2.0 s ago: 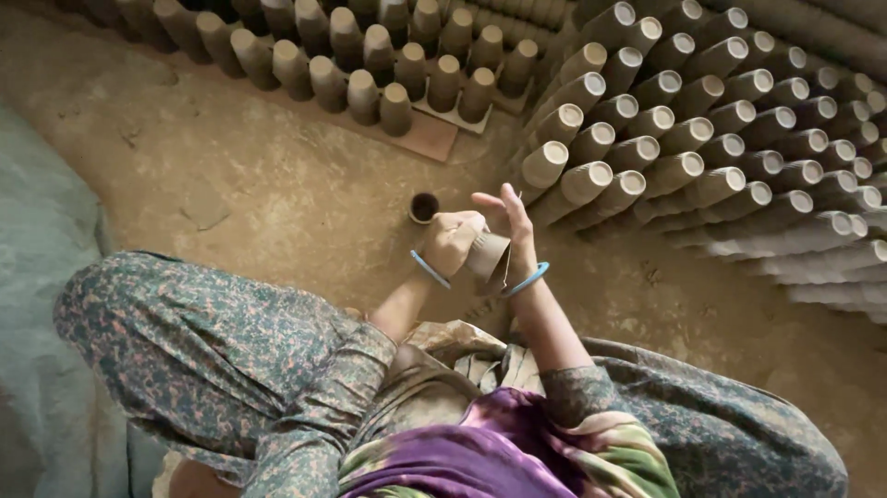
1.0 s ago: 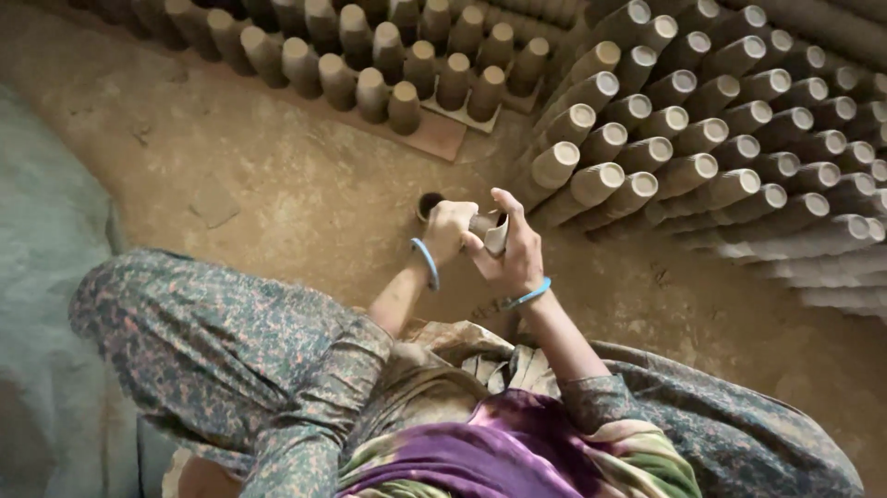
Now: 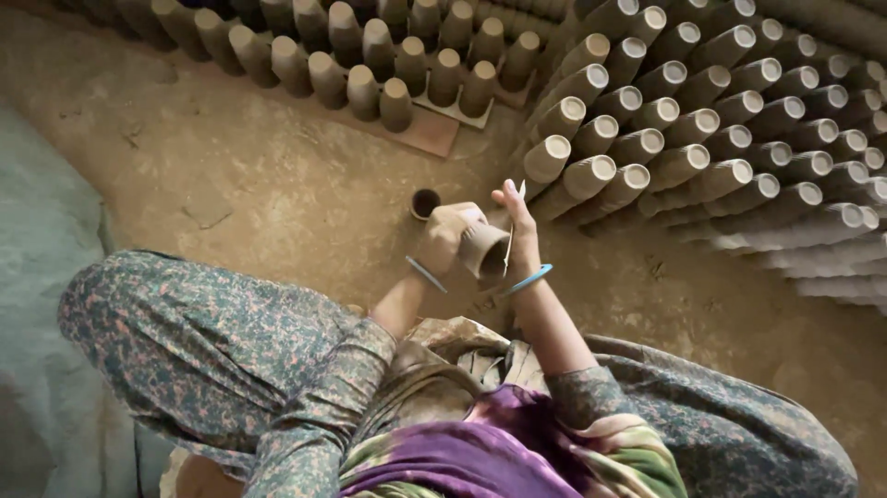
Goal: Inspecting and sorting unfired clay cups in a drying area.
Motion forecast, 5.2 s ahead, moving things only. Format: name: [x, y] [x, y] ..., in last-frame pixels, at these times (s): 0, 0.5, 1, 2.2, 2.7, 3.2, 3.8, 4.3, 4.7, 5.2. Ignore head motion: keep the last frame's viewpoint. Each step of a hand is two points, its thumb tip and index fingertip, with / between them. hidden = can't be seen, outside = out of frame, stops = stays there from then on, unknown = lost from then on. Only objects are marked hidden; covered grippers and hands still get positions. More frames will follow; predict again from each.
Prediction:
ribbed unfired clay cup: [481, 246] [472, 210] [487, 190] [683, 211] [674, 212] [668, 212] [654, 214] stops
ribbed unfired clay cup: [424, 203] [424, 203] [424, 203] [424, 203] [432, 209] [424, 199] [458, 227] [488, 254] [473, 211] [453, 224]
flexible grey smoothing sheet: [511, 235] [474, 257] [510, 224] [684, 209] [677, 211] [719, 222] [469, 241] [513, 250] [472, 265] [467, 249]
left hand: [486, 227]/[483, 228] [447, 187]/[466, 190] [465, 188]/[468, 189] [431, 239]/[426, 211] [426, 233]/[425, 220] [429, 208]/[421, 207] [452, 198]/[471, 208] [478, 222]/[480, 237] [453, 192]/[453, 199] [452, 195]/[460, 205]
right hand: [508, 185]/[489, 194] [525, 216]/[496, 190] [478, 217]/[506, 184] [656, 219]/[695, 208] [649, 217]/[686, 208] [691, 209]/[733, 210] [444, 252]/[481, 175] [501, 196]/[477, 190] [517, 194]/[464, 204] [447, 257]/[483, 188]

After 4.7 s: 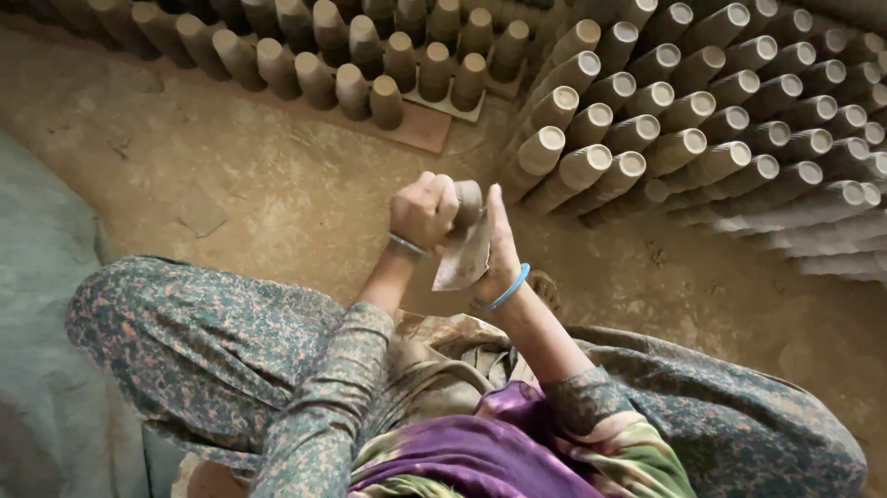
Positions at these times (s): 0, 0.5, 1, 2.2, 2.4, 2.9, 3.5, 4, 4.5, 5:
ribbed unfired clay cup: [462, 203] [444, 218] [459, 227] [449, 218] [458, 238] [463, 239] [468, 241] [441, 194] [456, 168] [577, 139]
flexible grey smoothing sheet: [464, 259] [458, 243] [479, 220] [458, 226] [474, 201] [432, 240] [503, 202] [442, 253] [492, 198] [625, 155]
left hand: [443, 186]/[443, 193] [442, 189]/[451, 198] [450, 200]/[448, 216] [460, 199]/[476, 205] [475, 215]/[488, 223] [473, 208]/[478, 222] [460, 206]/[473, 227] [411, 175]/[432, 177] [427, 165]/[448, 171] [442, 190]/[447, 194]
right hand: [506, 185]/[454, 197] [437, 252]/[470, 180] [454, 216]/[472, 189] [438, 238]/[484, 159] [438, 221]/[480, 153] [412, 245]/[449, 170] [524, 179]/[503, 166] [475, 197]/[458, 184] [457, 204]/[499, 153] [585, 156]/[633, 124]

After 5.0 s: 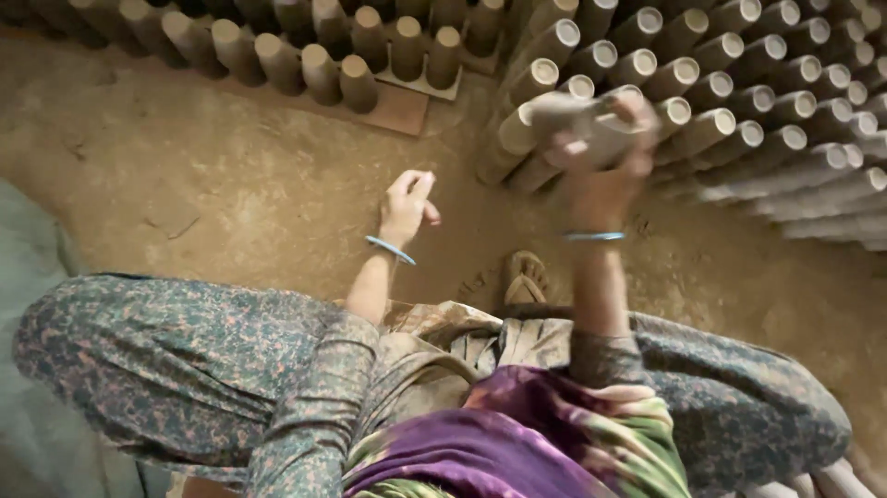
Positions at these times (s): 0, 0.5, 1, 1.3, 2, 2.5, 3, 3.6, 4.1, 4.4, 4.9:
ribbed unfired clay cup: [560, 122] [659, 175] [658, 174] [648, 172] stops
ribbed unfired clay cup: [404, 205] [404, 205] [404, 205] [406, 208] [423, 212] [457, 242] [438, 196] [425, 203] [449, 234] [449, 220] [455, 165]
flexible grey smoothing sheet: [610, 136] [694, 172] [677, 166] [665, 172] [460, 211] [481, 220] [432, 247] [435, 229] [470, 234] [473, 232] [483, 193]
left hand: [427, 180]/[433, 184] [405, 235]/[406, 213] [407, 237]/[408, 215] [407, 218]/[402, 216] [414, 180]/[430, 199] [449, 213]/[446, 225] [411, 169]/[426, 182] [417, 176]/[435, 185] [440, 200]/[440, 214] [428, 190]/[446, 205] [432, 172]/[448, 171]
right hand: [569, 139]/[617, 104] [662, 168]/[723, 150] [647, 171]/[702, 149] [639, 177]/[690, 159] [430, 235]/[462, 153] [462, 178]/[458, 171] [475, 184]/[421, 184] [407, 237]/[439, 163] [452, 186]/[449, 180] [470, 179]/[444, 197] [457, 193]/[484, 155]

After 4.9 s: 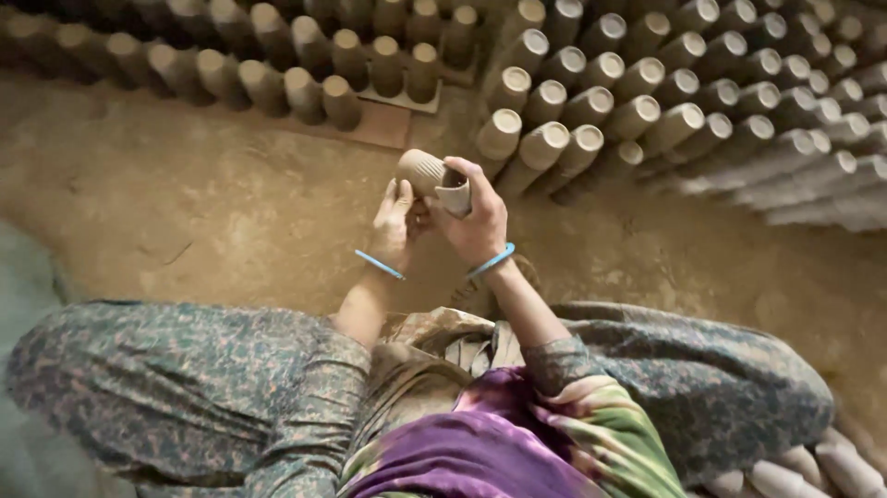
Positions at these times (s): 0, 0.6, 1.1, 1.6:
ribbed unfired clay cup: [424, 173] [642, 144] [645, 149] [633, 166]
flexible grey smoothing sheet: [453, 198] [679, 128] [656, 140] [735, 135]
left hand: [404, 182]/[420, 179] [382, 180]/[408, 183] [378, 186]/[407, 196] [371, 163]/[344, 148]
right hand: [428, 201]/[450, 161] [658, 148]/[690, 117] [629, 160]/[666, 137] [680, 134]/[733, 115]

